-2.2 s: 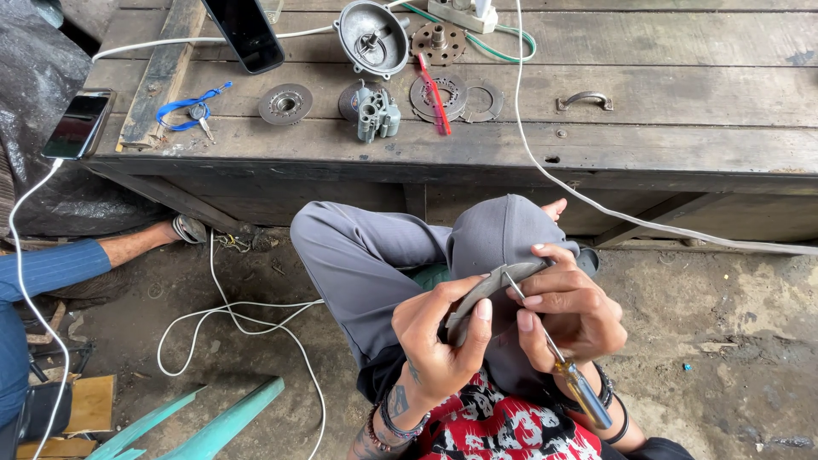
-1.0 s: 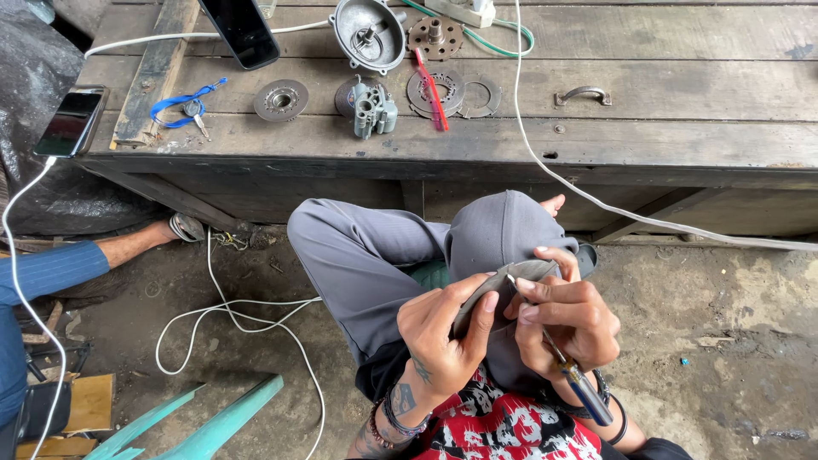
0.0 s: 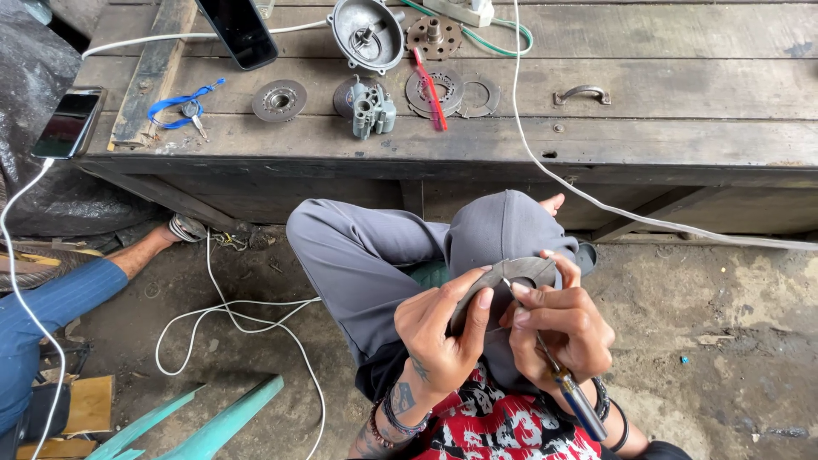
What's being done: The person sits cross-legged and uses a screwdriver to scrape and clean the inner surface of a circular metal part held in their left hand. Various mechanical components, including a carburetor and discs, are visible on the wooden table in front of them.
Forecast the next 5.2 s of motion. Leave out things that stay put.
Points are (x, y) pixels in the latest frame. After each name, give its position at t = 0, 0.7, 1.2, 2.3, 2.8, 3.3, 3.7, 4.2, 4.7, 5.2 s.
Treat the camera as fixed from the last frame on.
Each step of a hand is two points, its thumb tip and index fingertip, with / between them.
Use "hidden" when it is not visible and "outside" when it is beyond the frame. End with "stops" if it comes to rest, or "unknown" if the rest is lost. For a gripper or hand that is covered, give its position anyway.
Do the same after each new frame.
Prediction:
gray ring-shaped clutch plate: (492, 282) (492, 282) (491, 283) (491, 285) (492, 287) (492, 284) (497, 285) (485, 280) (483, 266) (485, 262)
blue-handled screwdriver: (562, 377) (564, 379) (560, 377) (565, 379) (562, 377) (561, 380) (568, 383) (579, 368) (577, 363) (638, 352)
left hand: (485, 293)/(485, 273) (486, 293)/(483, 273) (485, 293)/(485, 273) (489, 296)/(486, 275) (489, 296)/(486, 277) (487, 293)/(486, 273) (490, 300)/(490, 276) (459, 283)/(469, 258) (491, 318)/(469, 231) (466, 286)/(479, 241)
right hand: (524, 321)/(527, 319) (528, 316)/(527, 317) (527, 314)/(525, 316) (527, 307)/(527, 315) (532, 303)/(528, 315) (527, 307)/(528, 315) (535, 314)/(542, 323) (551, 309)/(549, 305) (543, 288)/(544, 286) (589, 297)/(567, 284)

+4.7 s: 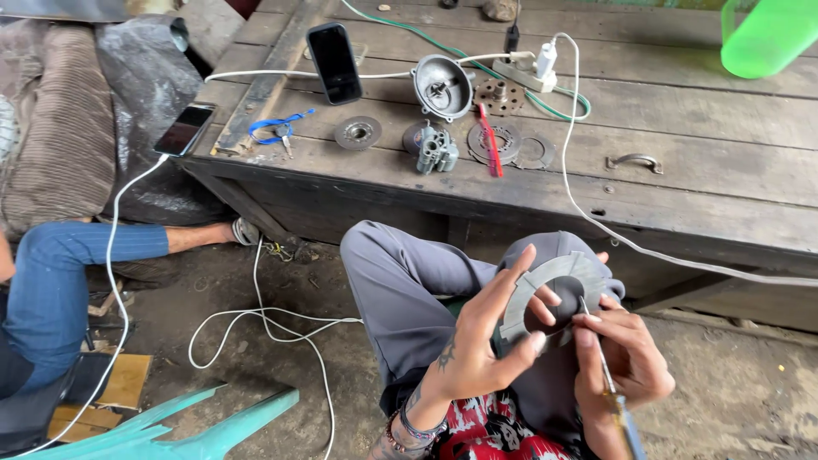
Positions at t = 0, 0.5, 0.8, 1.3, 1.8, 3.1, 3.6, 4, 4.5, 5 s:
gray ring-shaped clutch plate: (539, 284) (540, 283) (524, 292) (532, 310) (529, 318) (529, 314) (533, 315) stops
blue-handled screwdriver: (615, 399) (679, 387) (638, 371) (677, 371) (693, 358) (701, 353) (705, 352) (707, 357) stops
left hand: (541, 332)/(532, 252) (521, 301)/(536, 265) (506, 294)/(525, 272) (527, 311)/(539, 295) (551, 335)/(544, 299) (537, 328)/(538, 308) (540, 328)/(540, 308) (545, 334)/(538, 314) stops
right hand: (587, 322)/(588, 322) (634, 328)/(613, 318) (579, 309)/(574, 293) (609, 324)/(584, 305) (622, 320)/(585, 305) (625, 314)/(579, 309) (629, 316)/(580, 313) (633, 319)/(585, 312) (629, 321)/(580, 321) (635, 325)/(582, 321)

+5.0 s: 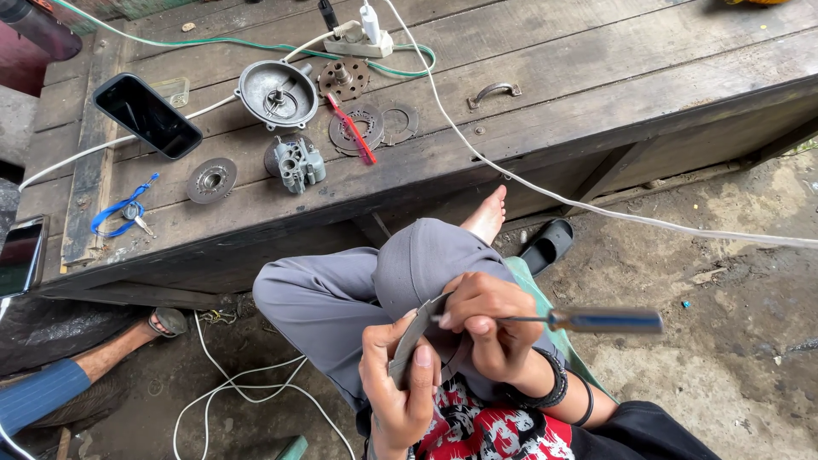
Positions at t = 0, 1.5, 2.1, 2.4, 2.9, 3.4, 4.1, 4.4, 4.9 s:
left hand: (424, 348)/(419, 326) (423, 350)/(423, 328) (423, 347)/(422, 326) (424, 347)/(423, 326) (434, 349)/(424, 318) (427, 343)/(430, 319) stops
right hand: (482, 318)/(448, 323) (494, 324)/(458, 329) (491, 319)/(453, 324) (492, 319)/(453, 317) (486, 319)/(454, 321) (491, 318)/(460, 316) (484, 323)/(457, 320) (486, 323)/(461, 319) (489, 324)/(466, 318)

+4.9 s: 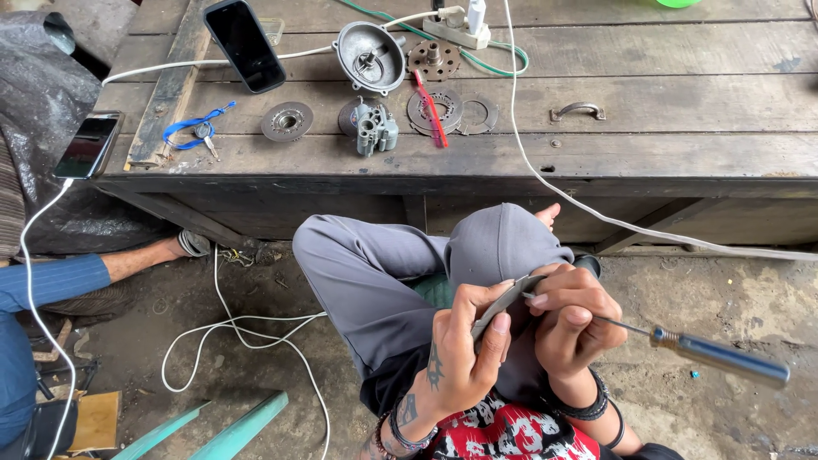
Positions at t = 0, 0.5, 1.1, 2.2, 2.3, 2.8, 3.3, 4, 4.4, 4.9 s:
blue-handled screwdriver: (663, 337) (664, 332) (661, 346) (660, 340) (661, 326) (664, 328) (661, 337) (661, 327) (661, 332) (645, 347)

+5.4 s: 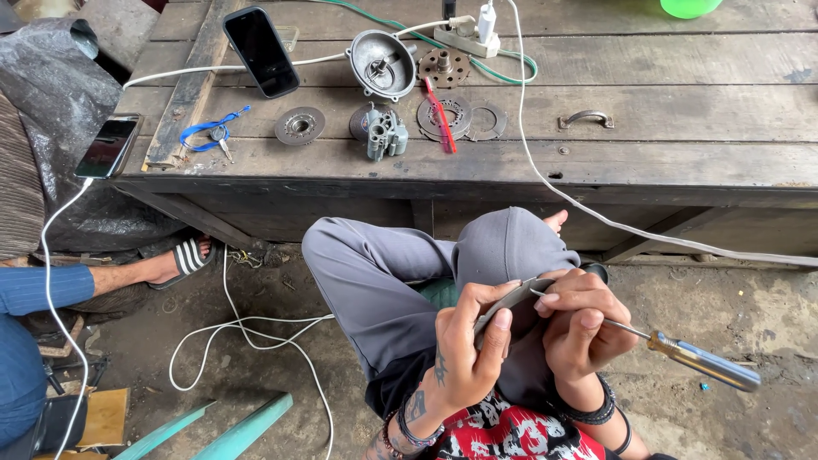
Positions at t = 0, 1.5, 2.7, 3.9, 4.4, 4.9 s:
right hand: (594, 314)/(551, 304) (585, 311)/(544, 294) (584, 313)/(541, 304) (578, 305)/(537, 305) (582, 305)/(538, 304) (585, 307)/(541, 299)

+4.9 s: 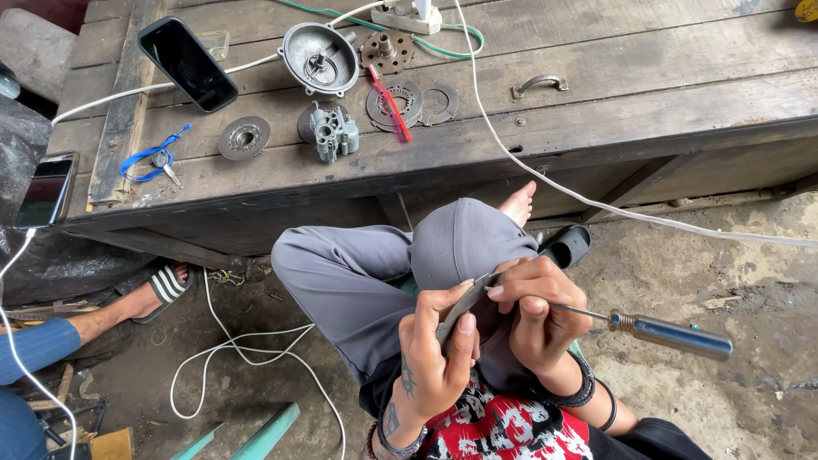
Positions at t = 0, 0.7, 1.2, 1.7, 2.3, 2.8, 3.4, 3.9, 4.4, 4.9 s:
gray ring-shaped clutch plate: (467, 302) (470, 300) (470, 302) (468, 305) (452, 300) (441, 302) (446, 295) (449, 293) (456, 298) (457, 298)
blue-handled screwdriver: (620, 321) (608, 315) (614, 318) (621, 328) (588, 340) (554, 357) (538, 362) (540, 364) (544, 370) (545, 375)
left hand: (470, 319)/(472, 292) (470, 320)/(472, 293) (469, 319)/(474, 295) (471, 317)/(469, 290) (432, 318)/(437, 300) (420, 334)/(419, 315) (428, 327)/(436, 296) (441, 319)/(446, 290) (447, 325)/(449, 294) (447, 326)/(449, 297)
right hand: (537, 300)/(497, 294) (529, 304)/(492, 302) (532, 305)/(497, 307) (540, 305)/(502, 295) (517, 311)/(487, 298) (503, 302)/(509, 295) (488, 304)/(490, 306) (478, 306)/(485, 311) (486, 310)/(492, 318) (484, 315)/(491, 320)

